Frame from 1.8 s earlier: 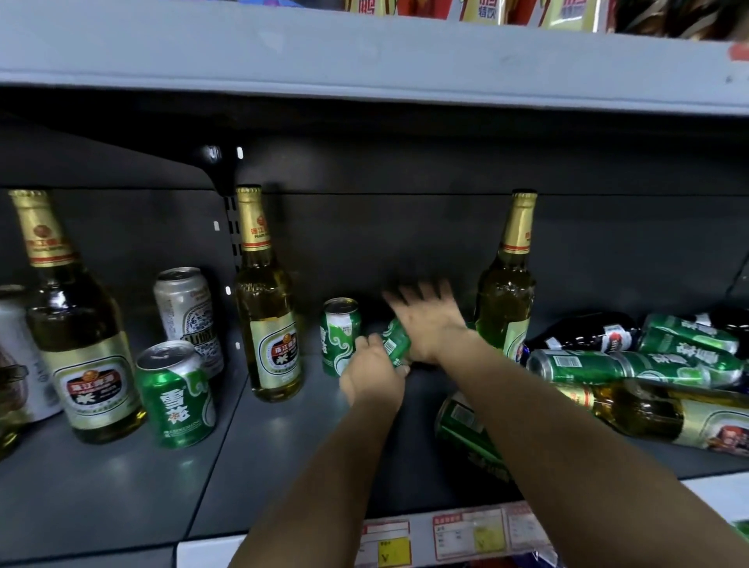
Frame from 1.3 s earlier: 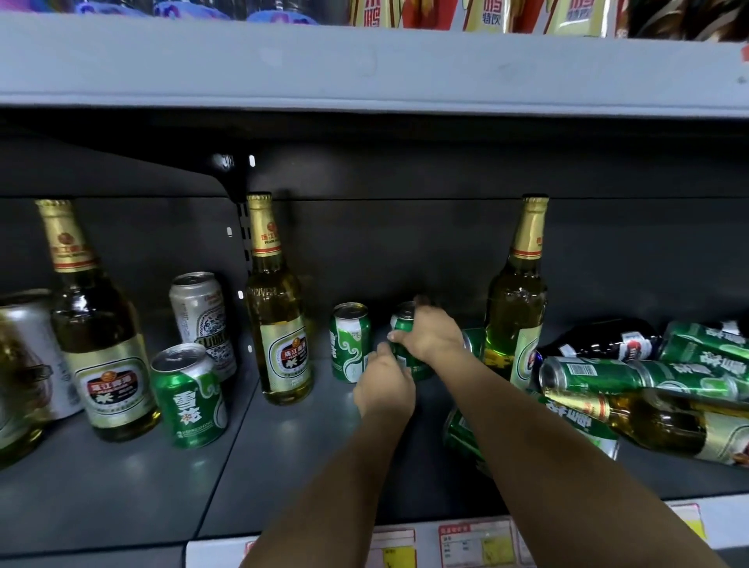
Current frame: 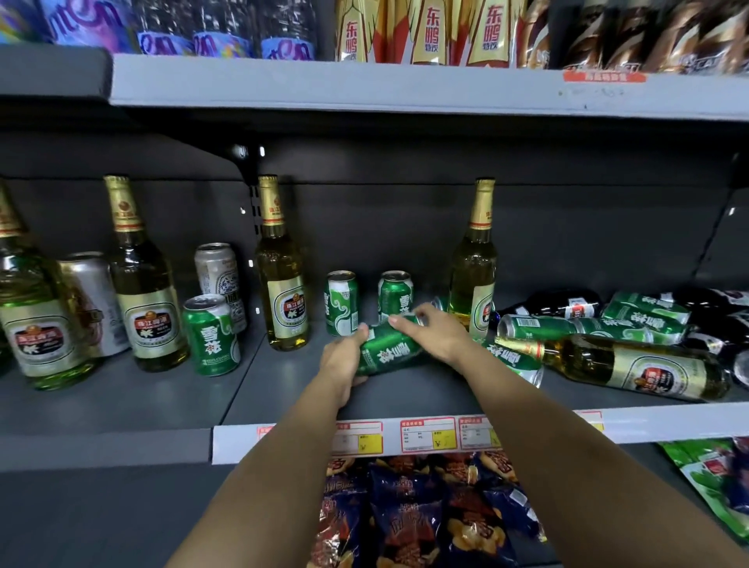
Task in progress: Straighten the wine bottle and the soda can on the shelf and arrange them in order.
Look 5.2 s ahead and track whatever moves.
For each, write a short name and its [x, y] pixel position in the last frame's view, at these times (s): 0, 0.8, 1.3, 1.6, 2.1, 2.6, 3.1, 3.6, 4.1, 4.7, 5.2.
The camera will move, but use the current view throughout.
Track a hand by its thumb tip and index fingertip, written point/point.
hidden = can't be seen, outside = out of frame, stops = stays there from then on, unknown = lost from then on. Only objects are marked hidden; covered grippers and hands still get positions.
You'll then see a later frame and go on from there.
green beer can: [390, 345] [309, 324] [296, 332] stops
green beer can: [515, 361] [477, 373] [395, 312] [362, 321] [361, 316] [367, 318] [372, 322] stops
tall gold-necked beer bottle: [620, 365] [620, 365] [620, 365] [620, 365] [620, 365] [620, 365] [606, 364] [587, 355] [535, 299] [434, 292] [421, 294]
left hand: [370, 326]/[366, 339] [333, 323]/[295, 322] [355, 295]/[334, 290] [341, 291]/[374, 321] [390, 342]/[350, 313] [388, 344]/[346, 312] [466, 330]/[432, 321] [515, 356]/[490, 339] [565, 352]/[523, 313] [453, 332]/[425, 309] [454, 324]/[397, 307]
right hand: [389, 316]/[410, 316] [457, 391]/[471, 350] [382, 338]/[389, 283] [375, 323]/[350, 281] [386, 309]/[389, 332] [396, 324]/[403, 328] [547, 348]/[565, 315] [588, 374]/[592, 319] [532, 314]/[561, 296] [423, 314]/[448, 292] [488, 297]/[490, 298]

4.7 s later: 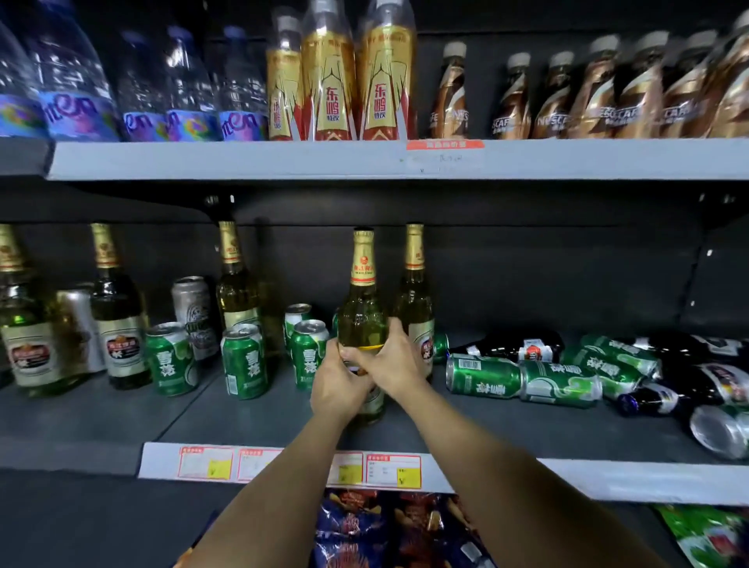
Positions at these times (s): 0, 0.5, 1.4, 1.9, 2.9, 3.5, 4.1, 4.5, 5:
tall gold-necked beer bottle: [363, 328] [354, 330] [348, 337] stops
green beer can: [482, 376] [482, 376] [490, 374] [489, 368] [508, 369] [518, 367] stops
green beer can: [561, 384] [561, 384] [546, 380] [573, 366] [574, 354] stops
green beer can: [440, 347] [440, 347] [440, 347] [440, 347] [440, 347] [440, 347] [424, 348] [428, 347] [446, 332]
left hand: [376, 367]/[354, 344] [379, 360]/[331, 341] [502, 393]/[481, 345] [507, 384]/[478, 347] [525, 378]/[490, 348] [485, 381]/[471, 346] [479, 377]/[471, 384] [484, 382]/[473, 382] [486, 385]/[474, 358]
right hand: [340, 349]/[375, 329] [413, 335]/[423, 336] [561, 398]/[552, 352] [552, 351]/[574, 318] [483, 338]/[490, 323] [470, 330]/[469, 320] [437, 349]/[433, 331] [434, 353]/[439, 337] [446, 332]/[447, 306]

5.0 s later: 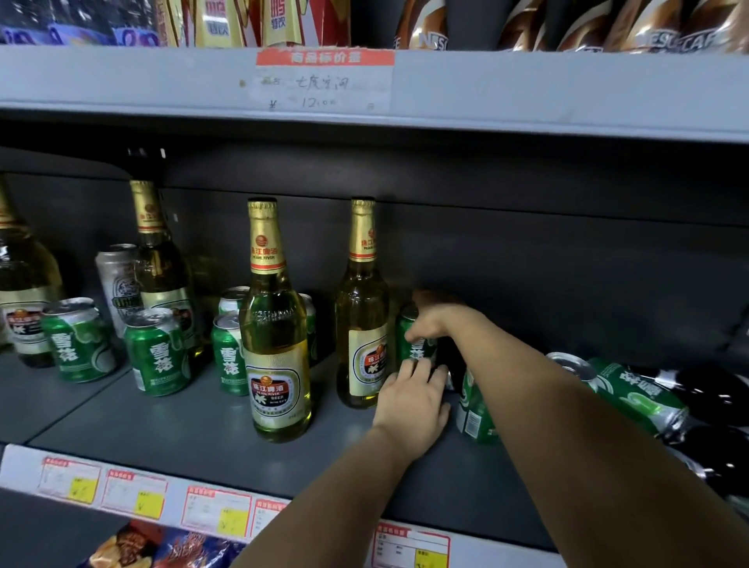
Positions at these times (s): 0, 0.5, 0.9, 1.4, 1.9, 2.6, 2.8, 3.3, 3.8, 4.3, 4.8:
dark brown beer bottle: [531, 378] [531, 378] [531, 378] [520, 326] [517, 319] [518, 310] [521, 318] stops
green beer can: [617, 419] [617, 419] [617, 419] [617, 419] [617, 419] [617, 419] [617, 419] [631, 418] [631, 379] [632, 382] [634, 370]
green beer can: [639, 396] [639, 396] [639, 396] [639, 396] [639, 396] [639, 396] [649, 399] [648, 387] [701, 381] [719, 385] outside
dark brown beer bottle: [714, 457] [714, 457] [714, 457] [714, 457] [714, 457] [714, 457] [714, 457] [714, 457] [714, 457] [714, 457] [741, 446]
left hand: [446, 412]/[438, 375] [428, 380]/[442, 345] [431, 354]/[445, 330] [491, 297]/[497, 273] [491, 303]/[489, 297] [564, 283]/[550, 284] [647, 324]/[631, 319] [645, 438]/[644, 401] [653, 374]/[601, 342] [636, 371]/[605, 332] [664, 371]/[653, 348]
right hand: [407, 338]/[418, 305] [440, 307]/[451, 289] [514, 309]/[507, 307] [497, 330]/[504, 300] [504, 292]/[517, 282] [660, 350]/[662, 348] [648, 381]/[672, 375] [647, 416]/[657, 370] [667, 379]/[665, 336] [677, 382]/[668, 329] [661, 459]/[653, 434]

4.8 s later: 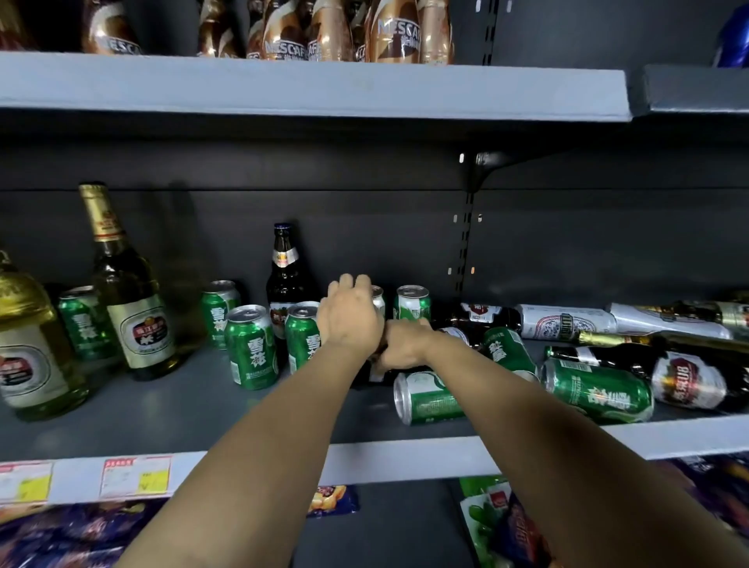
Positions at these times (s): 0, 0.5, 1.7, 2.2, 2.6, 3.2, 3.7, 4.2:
dark brown beer bottle: [431, 349] [425, 329] [430, 318] [433, 308] stops
green beer can: [429, 396] [429, 396] [362, 348] [362, 354] stops
green beer can: [508, 353] [508, 353] [508, 353] [509, 363] [513, 354] [503, 338] [495, 338] [495, 333]
dark brown beer bottle: [477, 317] [477, 317] [477, 317] [477, 317] [477, 317] [477, 317] [498, 322] [497, 322]
left hand: [365, 301]/[363, 286] [400, 315]/[388, 314] [388, 346]/[341, 316] [465, 370]/[463, 350] [543, 370]/[499, 341] [519, 335]/[490, 307] [509, 325]/[482, 300] [508, 326]/[487, 298]
right hand: [373, 369]/[379, 353] [394, 307]/[384, 293] [417, 269]/[440, 263] [532, 330]/[523, 319] [533, 341]/[532, 341] [538, 317]/[529, 319] [507, 323]/[490, 291] [493, 336]/[472, 299]

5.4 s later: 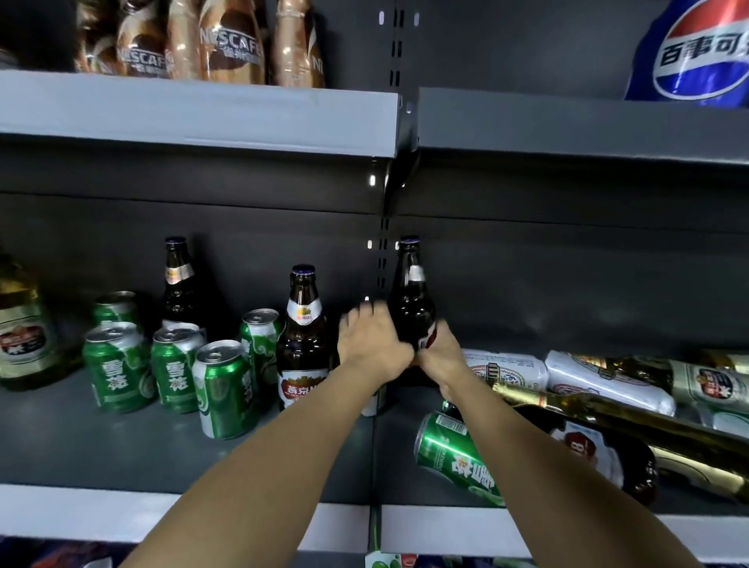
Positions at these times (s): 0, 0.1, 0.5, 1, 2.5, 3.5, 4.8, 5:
green beer can: [458, 458] [458, 458] [458, 458] [458, 458] [325, 403] [326, 413] stops
dark beer bottle with green cap: [582, 450] [582, 450] [582, 450] [582, 450] [486, 372] [422, 376] stops
tall gold-necked beer bottle: [650, 436] [650, 436] [650, 436] [650, 436] [650, 436] [642, 441] [618, 347] [620, 344]
left hand: [406, 341]/[381, 304] [414, 317]/[380, 287] [412, 319]/[387, 300] [426, 334]/[425, 311] [356, 395]/[290, 374] [561, 428]/[543, 418] [498, 394]/[492, 337] [489, 390]/[493, 335]
right hand: [396, 363]/[411, 333] [392, 369]/[407, 332] [389, 379]/[412, 341] [444, 355]/[438, 338] [456, 377]/[506, 346] [588, 441]/[621, 375] [594, 358]/[635, 345] [594, 359]/[633, 344]

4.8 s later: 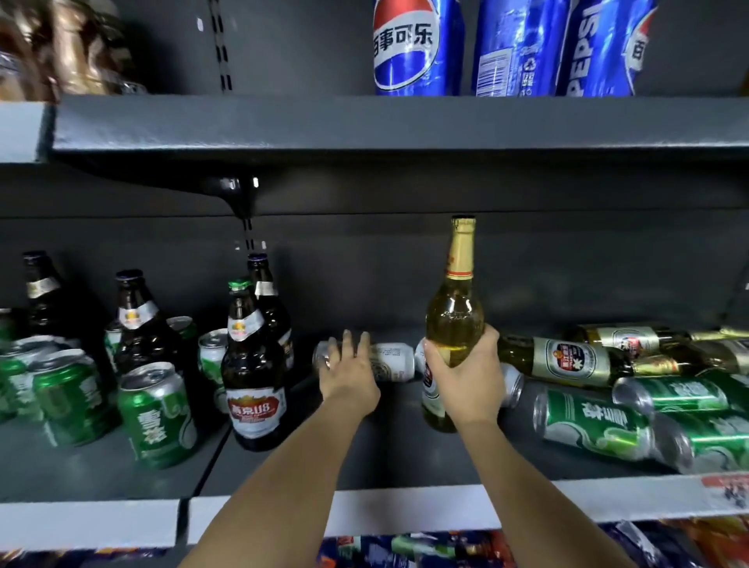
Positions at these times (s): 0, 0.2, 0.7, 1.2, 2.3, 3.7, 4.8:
tall gold-necked beer bottle: [453, 328] [454, 325] [455, 325] [455, 323] [385, 313] [361, 319] [361, 319]
tall silver beer can: [370, 361] [368, 360] [355, 313] [344, 321] [345, 325] [345, 325] hidden
tall silver beer can: [503, 382] [503, 382] [503, 382] [503, 382] [452, 377] [424, 323] [424, 323]
green beer can: [592, 424] [592, 424] [592, 424] [592, 424] [592, 424] [592, 424] [454, 360]
left hand: [361, 382]/[360, 327] [360, 379]/[367, 325] [370, 332]/[338, 327] [360, 337]/[331, 331] [404, 371]/[370, 340] [463, 382]/[473, 380] [478, 351]/[436, 356]
right hand: [424, 340]/[470, 325] [423, 341]/[469, 324] [425, 342]/[471, 323] [426, 342]/[470, 322] [444, 394]/[467, 353] [544, 327]/[559, 349] [545, 364]/[551, 325]

